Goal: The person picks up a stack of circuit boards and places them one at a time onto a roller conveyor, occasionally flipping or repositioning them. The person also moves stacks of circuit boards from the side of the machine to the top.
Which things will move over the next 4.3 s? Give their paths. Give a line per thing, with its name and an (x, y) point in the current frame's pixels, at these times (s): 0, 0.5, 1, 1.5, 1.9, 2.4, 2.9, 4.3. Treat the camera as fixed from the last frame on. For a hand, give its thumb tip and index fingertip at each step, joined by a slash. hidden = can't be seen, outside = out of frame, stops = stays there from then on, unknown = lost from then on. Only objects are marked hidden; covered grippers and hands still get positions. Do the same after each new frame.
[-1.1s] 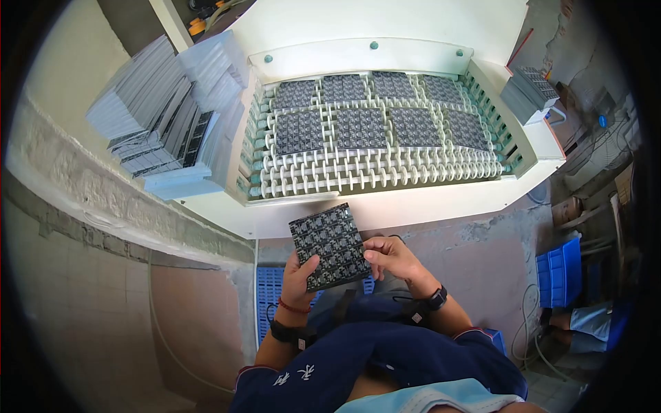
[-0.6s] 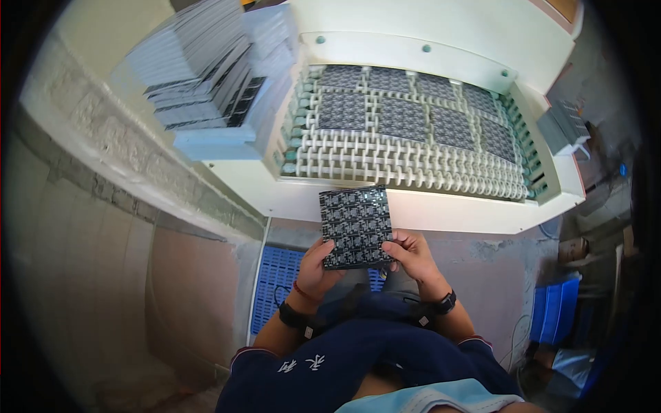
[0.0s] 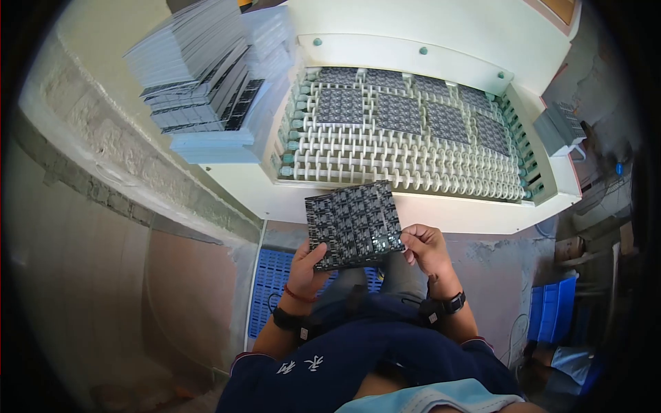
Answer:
stack of black circuit boards: (346, 229) (320, 238) (325, 225) (333, 219) (351, 216) (356, 219) (359, 210) (346, 222)
black circuit board: (364, 220) (366, 168) (349, 82) stops
black circuit board: hidden hidden hidden (412, 154) (407, 91) stops
black circuit board: hidden hidden hidden hidden (367, 208) (461, 151) (444, 97) (444, 97)
black circuit board: hidden hidden hidden hidden hidden hidden (399, 191) (493, 115)
left hand: (323, 246)/(330, 231) (297, 256)/(306, 234) (308, 241)/(312, 223) (316, 236)/(316, 213) (336, 232)/(339, 212) (337, 238)/(341, 217) (353, 231)/(354, 212) (331, 241)/(333, 221)
right hand: (403, 236)/(402, 240) (395, 189)/(392, 194) (370, 227)/(369, 231) (435, 167)/(435, 172) (399, 220)/(397, 223) (479, 167)/(484, 170) (403, 220)/(413, 211) (383, 241)/(383, 244)

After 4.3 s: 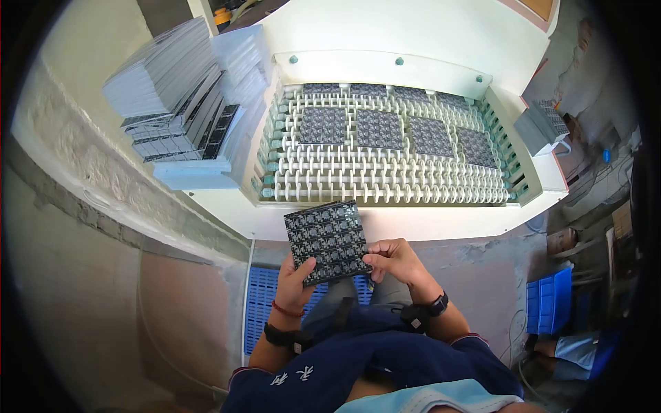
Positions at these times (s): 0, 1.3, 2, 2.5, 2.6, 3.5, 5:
stack of black circuit boards: (327, 242) (305, 230) (308, 236) (324, 236) (330, 236) (337, 229) (321, 180)
black circuit board: hidden (340, 199) (381, 158) stops
left hand: (314, 261)/(314, 241) (303, 244)/(302, 226) (295, 251)/(299, 234) (307, 246)/(312, 232) (312, 245)/(319, 233) (316, 248)/(329, 247) (324, 216)/(288, 183)
right hand: (365, 258)/(366, 260) (379, 202)/(380, 208) (489, 168)/(488, 175) (415, 226)/(413, 227) (375, 254)/(372, 253) (371, 250)/(372, 248) (557, 149)/(567, 155)

